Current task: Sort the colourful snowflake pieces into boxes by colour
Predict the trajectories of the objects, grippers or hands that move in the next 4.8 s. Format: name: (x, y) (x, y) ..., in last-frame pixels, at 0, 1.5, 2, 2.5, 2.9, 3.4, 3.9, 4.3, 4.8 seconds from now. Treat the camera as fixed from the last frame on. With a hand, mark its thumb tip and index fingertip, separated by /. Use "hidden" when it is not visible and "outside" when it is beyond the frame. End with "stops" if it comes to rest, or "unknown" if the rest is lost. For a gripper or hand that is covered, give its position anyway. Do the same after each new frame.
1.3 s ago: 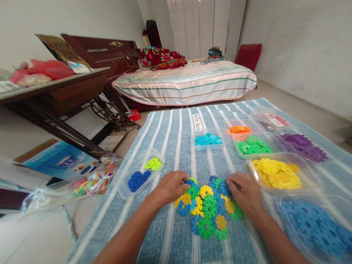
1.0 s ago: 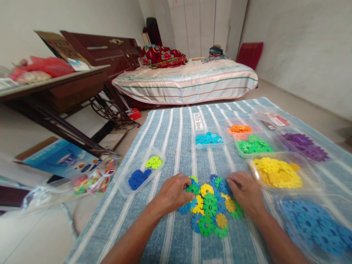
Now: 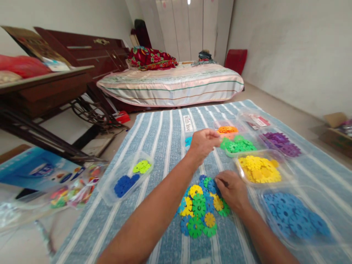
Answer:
blue snowflake piece: (173, 211) (173, 211) (173, 211) (173, 211) (171, 209) (195, 201) hidden hidden hidden
left hand: (221, 142)/(219, 140) (183, 198)/(177, 198) (251, 158)/(246, 161) (201, 181)/(199, 185) (171, 215)/(173, 212) (196, 198)/(194, 202) (240, 185)/(242, 182) (179, 204)/(181, 202) (178, 209)/(177, 204)

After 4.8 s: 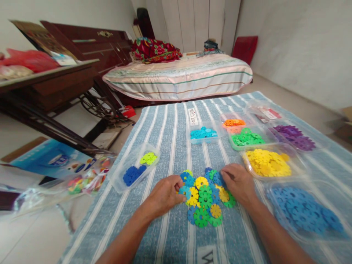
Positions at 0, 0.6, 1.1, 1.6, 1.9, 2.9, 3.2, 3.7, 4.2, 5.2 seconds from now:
yellow snowflake piece: (193, 196) (193, 196) (193, 196) (193, 195) (193, 188) hidden hidden hidden hidden hidden
yellow snowflake piece: hidden hidden hidden hidden hidden (193, 194) (193, 194) (201, 182) hidden hidden
left hand: (184, 198)/(182, 193) (194, 141)/(192, 142) (188, 201)/(187, 197) (193, 196)/(188, 194) (194, 184)/(188, 184) (191, 195)/(192, 191) (192, 198)/(191, 194) (203, 178)/(199, 180) (208, 164)/(207, 166) (173, 197)/(166, 198)

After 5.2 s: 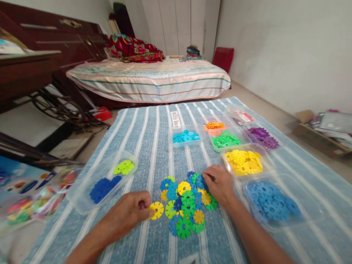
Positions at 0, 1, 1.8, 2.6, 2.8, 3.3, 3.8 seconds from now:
left hand: (153, 211)/(144, 213) (170, 190)/(165, 196) (158, 210)/(149, 215) (177, 177)/(175, 181) (164, 197)/(164, 198) (163, 202)/(162, 199) (186, 183)/(185, 182)

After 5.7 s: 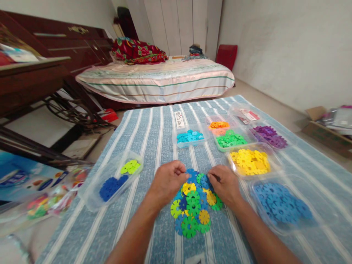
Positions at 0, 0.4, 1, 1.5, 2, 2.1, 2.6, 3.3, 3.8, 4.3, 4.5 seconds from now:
left hand: (190, 175)/(187, 177) (220, 177)/(223, 178) (205, 187)/(204, 181) (200, 182)/(198, 182) (222, 170)/(222, 169) (206, 175)/(206, 174) (205, 183)/(202, 178) (203, 183)/(203, 178) (199, 177)/(197, 178) (229, 167)/(230, 166) (202, 170)/(203, 170)
right hand: (210, 174)/(209, 178) (209, 173)/(209, 176) (211, 174)/(208, 176) (212, 173)/(208, 176) (211, 172)/(208, 175) (212, 172)/(208, 174) (213, 171)/(208, 169) (215, 171)/(208, 168) (216, 170)/(209, 165) stops

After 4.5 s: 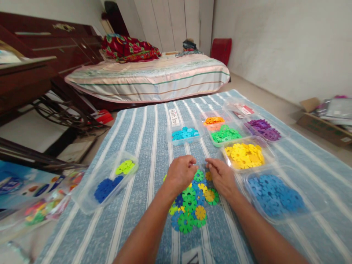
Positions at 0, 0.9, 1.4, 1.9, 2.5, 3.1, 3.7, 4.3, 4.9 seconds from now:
green snowflake piece: (199, 176) (201, 175) (194, 170) hidden hidden hidden hidden hidden hidden
left hand: (197, 167)/(198, 167) (196, 175)/(196, 174) (192, 169)/(191, 170) (206, 137)/(206, 136) (174, 195)/(172, 199) (188, 206)/(184, 207) (189, 205)/(184, 210) (204, 142)/(204, 143) (187, 196)/(186, 196)
right hand: (211, 166)/(205, 161) (210, 165)/(204, 161) (209, 165)/(203, 162) (208, 167)/(203, 164) (208, 168)/(203, 166) (208, 168)/(203, 168) stops

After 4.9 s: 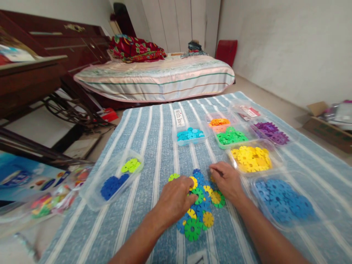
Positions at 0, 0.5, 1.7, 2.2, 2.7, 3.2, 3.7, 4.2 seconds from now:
yellow snowflake piece: (193, 183) (193, 183) (193, 183) (192, 183) (193, 182) (203, 174) hidden hidden
left hand: (193, 196)/(191, 196) (194, 201)/(198, 192) (201, 156)/(199, 159) (192, 190)/(191, 183) (190, 183)/(185, 183) (203, 171)/(196, 173) (205, 165)/(202, 166) (192, 184)/(189, 179)

